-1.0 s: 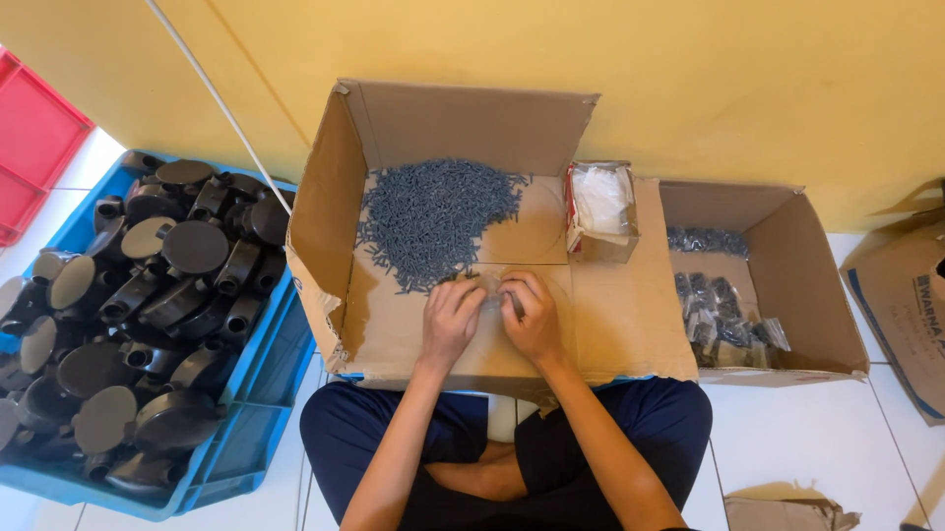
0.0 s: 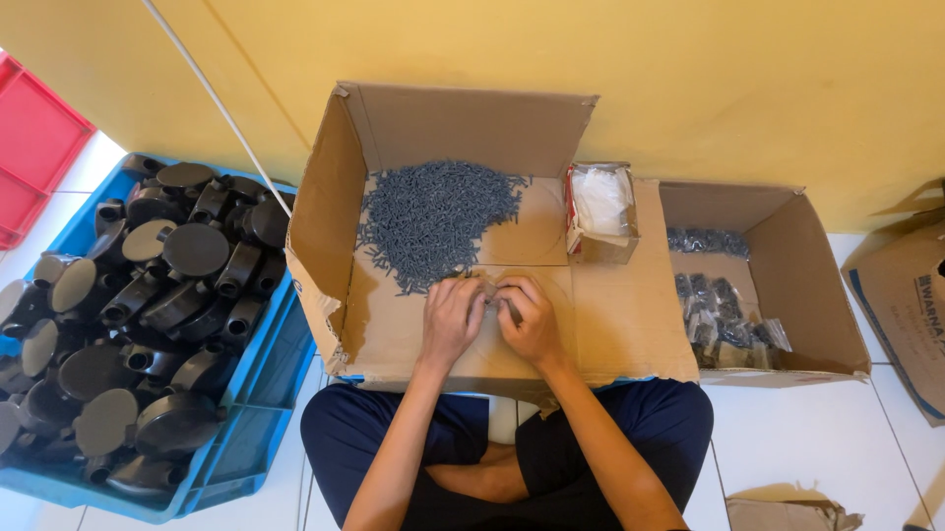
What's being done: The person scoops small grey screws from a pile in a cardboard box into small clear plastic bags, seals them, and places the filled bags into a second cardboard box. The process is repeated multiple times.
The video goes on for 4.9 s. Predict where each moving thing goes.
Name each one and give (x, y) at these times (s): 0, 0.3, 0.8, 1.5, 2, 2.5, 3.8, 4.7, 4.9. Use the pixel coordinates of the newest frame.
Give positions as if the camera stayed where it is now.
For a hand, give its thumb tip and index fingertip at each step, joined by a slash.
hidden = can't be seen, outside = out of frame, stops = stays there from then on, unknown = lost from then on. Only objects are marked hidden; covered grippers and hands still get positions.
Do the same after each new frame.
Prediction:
pinch of small grey screws: hidden hidden hidden (441, 276) (444, 277) (473, 279) hidden hidden hidden
left hand: (483, 295)/(482, 284) (458, 282)/(460, 275) (459, 286)/(447, 282) (447, 278)/(445, 281) (436, 285)/(447, 287) (490, 303)/(492, 291) (451, 288)/(449, 282) stops

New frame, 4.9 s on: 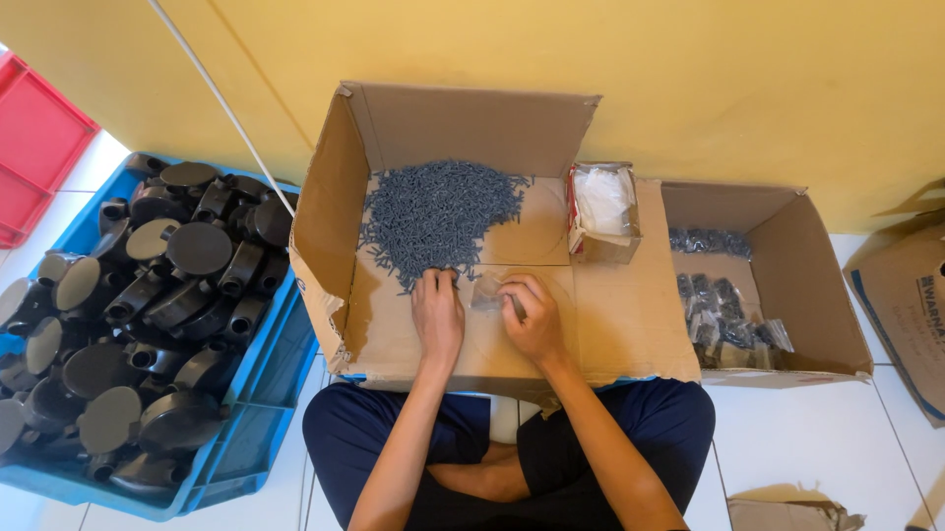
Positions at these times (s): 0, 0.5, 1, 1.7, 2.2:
pinch of small grey screws: hidden (447, 273) (446, 273) (454, 272) (474, 279)
left hand: (450, 294)/(453, 282) (451, 293)/(453, 279) (448, 292)/(452, 278) (458, 289)/(461, 275) (476, 293)/(481, 291)

